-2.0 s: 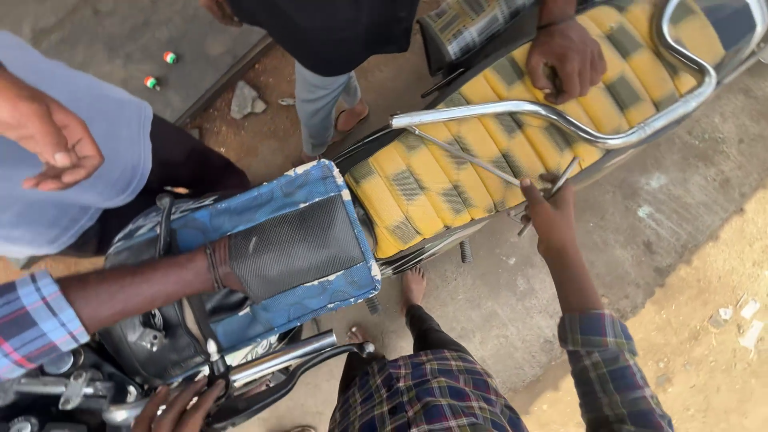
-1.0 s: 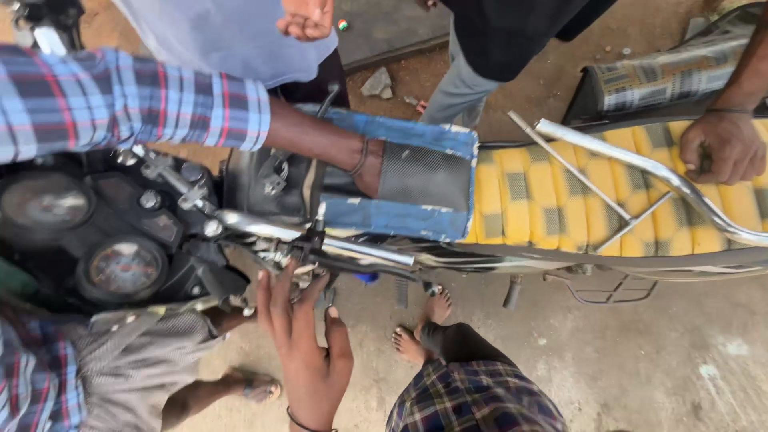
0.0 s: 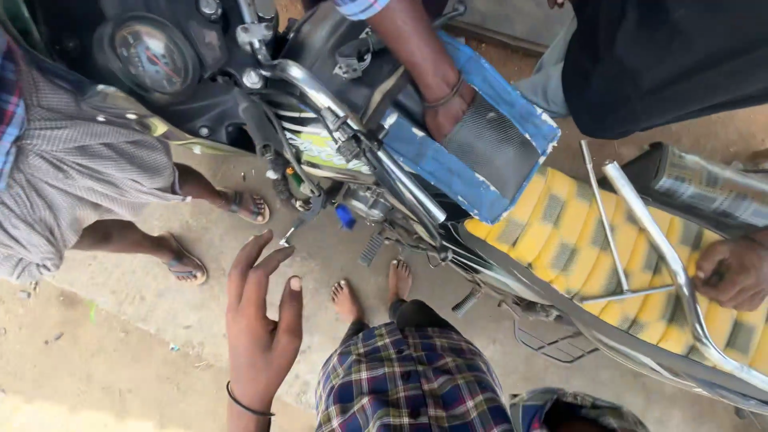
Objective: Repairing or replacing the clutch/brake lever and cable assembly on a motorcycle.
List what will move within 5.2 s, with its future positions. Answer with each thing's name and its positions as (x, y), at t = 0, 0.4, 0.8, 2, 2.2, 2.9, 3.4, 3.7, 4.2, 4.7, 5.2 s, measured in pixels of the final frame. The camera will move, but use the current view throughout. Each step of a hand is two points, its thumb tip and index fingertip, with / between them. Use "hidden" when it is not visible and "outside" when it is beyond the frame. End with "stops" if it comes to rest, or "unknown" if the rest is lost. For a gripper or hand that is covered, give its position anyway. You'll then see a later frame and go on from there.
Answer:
black clutch lever: (404, 216) (404, 216) (450, 254) (403, 217) (405, 219) (411, 195) stops
clutch cable with black rubber boot: (260, 130) (260, 130) (260, 130) (313, 89) (317, 89) (275, 89) (280, 94) (282, 92) (290, 128) (291, 123) (303, 120)
left hand: (293, 286)/(287, 255) (330, 301)/(317, 271) (296, 242)/(301, 227) (339, 126)/(339, 119) (338, 126)/(338, 114) (299, 139)/(300, 119) (291, 120)/(310, 117) (288, 109)/(305, 111) (294, 151)/(315, 131) (303, 169)/(317, 160) (327, 148)/(329, 140)
right hand: (750, 91)/(651, 58) (534, 220)/(513, 189) (438, 269)/(445, 231) (382, 218)/(401, 217) (380, 211)/(397, 206) (374, 180)/(395, 166) (304, 148)/(302, 166) (310, 169)/(314, 188) (302, 191)/(313, 176) (316, 185)/(326, 189) (356, 172)/(341, 191)

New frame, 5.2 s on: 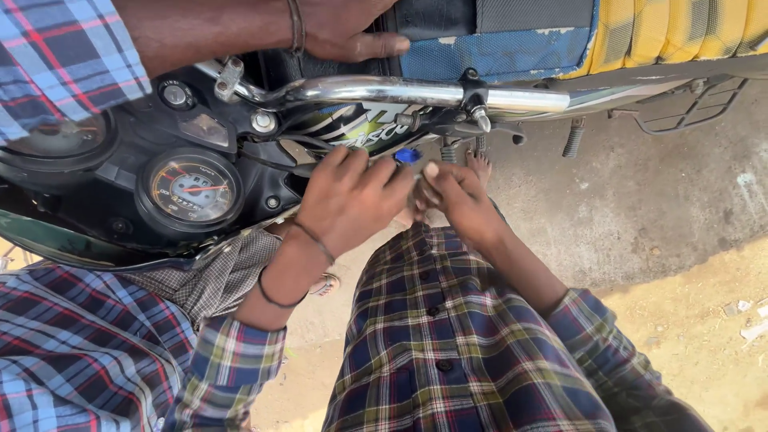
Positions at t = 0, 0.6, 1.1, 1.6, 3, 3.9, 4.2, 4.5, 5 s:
black clutch lever: (486, 128) (486, 128) (477, 130) (467, 145) (494, 119) stops
clutch cable with black rubber boot: (354, 180) (363, 176) (360, 178) (350, 179) (357, 171) (358, 168) (368, 163) stops
left hand: (393, 184)/(391, 177) (410, 146)/(398, 151) (404, 149)/(398, 149) (396, 153)/(391, 149) (405, 156)/(393, 156) (401, 150)/(399, 147) (405, 154)/(397, 137) (407, 154)/(400, 151) (402, 141)/(409, 146)
right hand: (426, 172)/(425, 200) (425, 139)/(408, 140) (459, 144)/(460, 145) (442, 151)/(462, 137) (434, 145)/(457, 142) (430, 141)/(448, 136) stops

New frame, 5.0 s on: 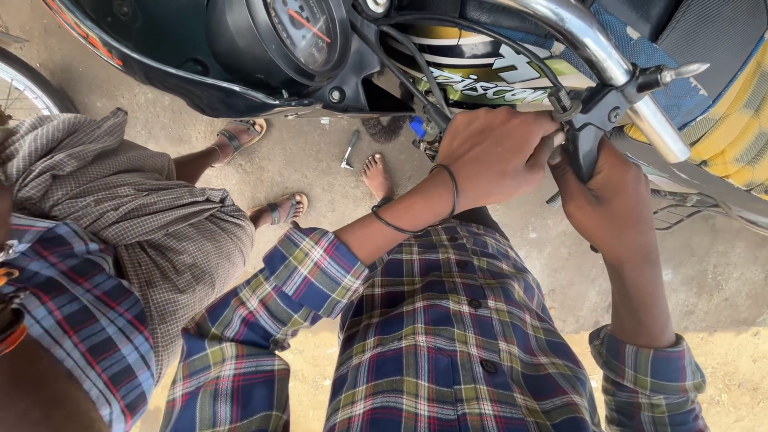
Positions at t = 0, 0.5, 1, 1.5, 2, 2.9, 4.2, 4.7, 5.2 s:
black clutch lever: (583, 156) (585, 149) (585, 158) (594, 155) (597, 155) (597, 148) (573, 148) (584, 134) (582, 130)
clutch cable with black rubber boot: (486, 138) (488, 136) (489, 136) (491, 137) (495, 134) (503, 129) (495, 143) (489, 132) (481, 135)
left hand: (549, 140)/(542, 147) (566, 137)/(569, 133) (550, 133)/(543, 135) (560, 127)/(550, 142) (562, 150)/(561, 148) (574, 136)/(569, 146) (549, 144)/(561, 132) (555, 128)/(558, 121) (557, 133)/(559, 133)
right hand: (554, 150)/(570, 157) (560, 148)/(577, 151) (560, 159)/(572, 157) (572, 159)/(571, 165) (574, 160)/(576, 161) (577, 155)/(584, 149) (571, 160)/(596, 146) (568, 141)/(587, 130) (566, 141)/(585, 126)

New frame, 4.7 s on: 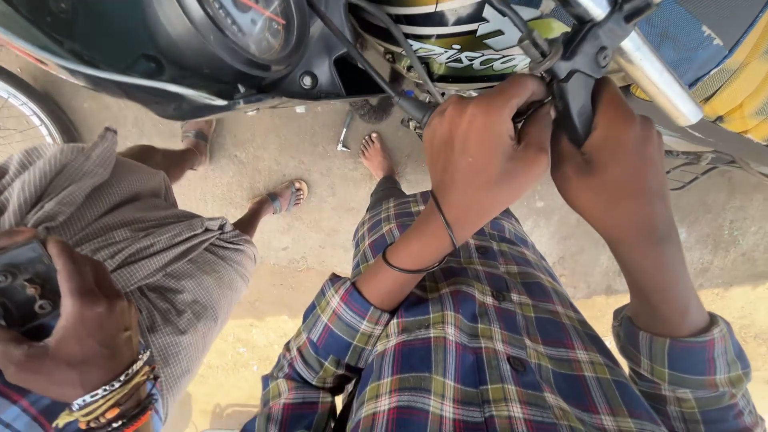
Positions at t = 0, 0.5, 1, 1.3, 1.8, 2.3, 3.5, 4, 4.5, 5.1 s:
black clutch lever: (576, 114) (574, 109) (606, 79) (606, 79) (606, 79) (606, 79) (573, 116) (671, 134) (612, 150) (597, 149)
clutch cable with black rubber boot: (468, 125) (458, 130) (467, 162) (465, 157) (463, 153) (451, 152) (464, 152) (455, 127) (461, 142) (469, 135)
left hand: (540, 114)/(543, 106) (541, 121)/(543, 121) (518, 173)/(545, 122) (511, 171)/(558, 138) (480, 180)/(506, 138) (487, 179)/(488, 171) (522, 164)/(527, 153) (543, 144)/(545, 135) (559, 144)/(523, 153) (562, 126)/(538, 150)
right hand: (559, 123)/(580, 109) (557, 124)/(577, 104) (538, 184)/(558, 152) (514, 181)/(536, 161) (515, 174)/(522, 172) (521, 181)/(526, 171) (546, 132)/(593, 106) (670, 148)/(690, 115) (606, 158)/(623, 133) (575, 156)/(617, 128)

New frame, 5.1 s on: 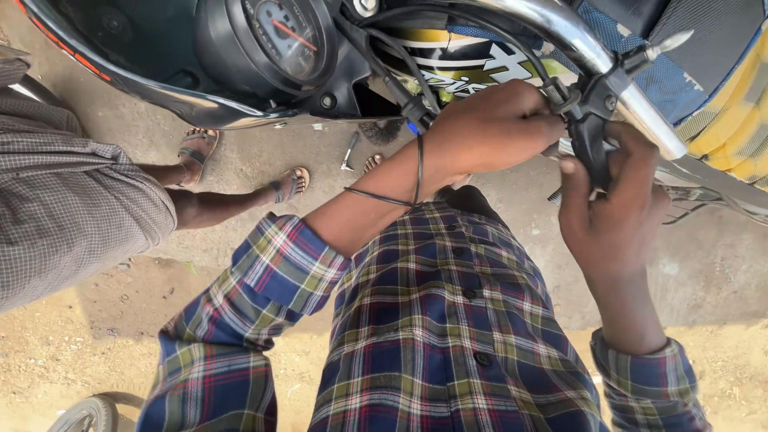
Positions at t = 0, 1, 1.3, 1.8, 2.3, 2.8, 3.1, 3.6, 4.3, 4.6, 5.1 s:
black clutch lever: (590, 150) (611, 143) (610, 142) (598, 142) (587, 135) (574, 131) (573, 136) (572, 136) (563, 141) stops
clutch cable with black rubber boot: (468, 130) (464, 131) (465, 135) (471, 127) (470, 126) (467, 124) (464, 132) (464, 136) (460, 108) (443, 98) (452, 75)
left hand: (558, 127)/(533, 151) (556, 136)/(562, 116) (551, 147)/(566, 120) (562, 134)/(557, 114) (548, 125)/(550, 112) (547, 118)/(545, 111) (545, 130)/(542, 126) (522, 154)/(524, 138) (514, 123)/(521, 104) (503, 110)/(494, 97) (504, 94)/(507, 84)
right hand: (567, 160)/(608, 135) (574, 127)/(614, 113) (578, 130)/(613, 113) (571, 121)/(604, 99) (545, 132)/(600, 88) (559, 129)/(588, 87) (552, 134)/(584, 95) (549, 128)/(577, 93) (531, 134)/(575, 94) (533, 135)/(574, 101) (532, 147)/(575, 102)

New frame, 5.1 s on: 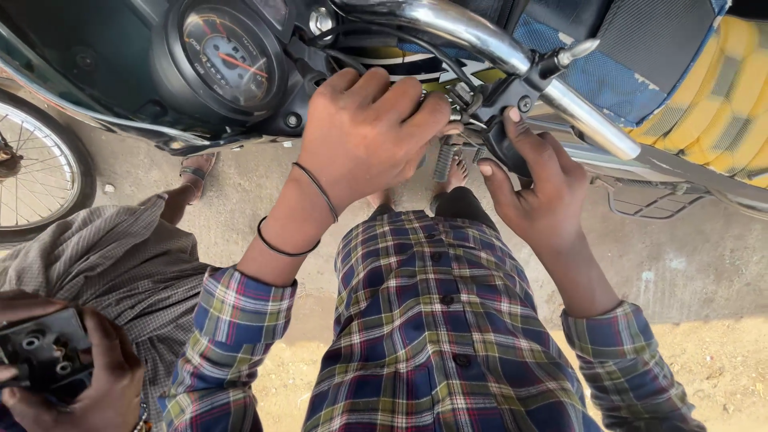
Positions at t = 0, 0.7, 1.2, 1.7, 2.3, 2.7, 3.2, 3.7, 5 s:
black clutch lever: (509, 150) (503, 167) (501, 158) (500, 163) (501, 149) (503, 162) (509, 163) (509, 163) (507, 153)
clutch cable with black rubber boot: (378, 106) (372, 111) (372, 107) (368, 103) (367, 95) (369, 95) (369, 95) (367, 93) (368, 87)
left hand: (434, 115)/(431, 107) (442, 130)/(425, 119) (448, 128)/(421, 115) (437, 119)/(421, 115) (429, 119)/(409, 115) (439, 119)/(415, 115) (437, 114)/(415, 111) (428, 113)/(411, 109) (438, 117)/(413, 108)
right hand: (479, 158)/(509, 112) (456, 99)/(480, 67) (458, 101)/(477, 71) (475, 120)/(477, 71) (471, 149)/(516, 104) (479, 94)/(502, 56) (452, 90)/(469, 72) (459, 103)/(473, 77) (484, 164)/(527, 113)

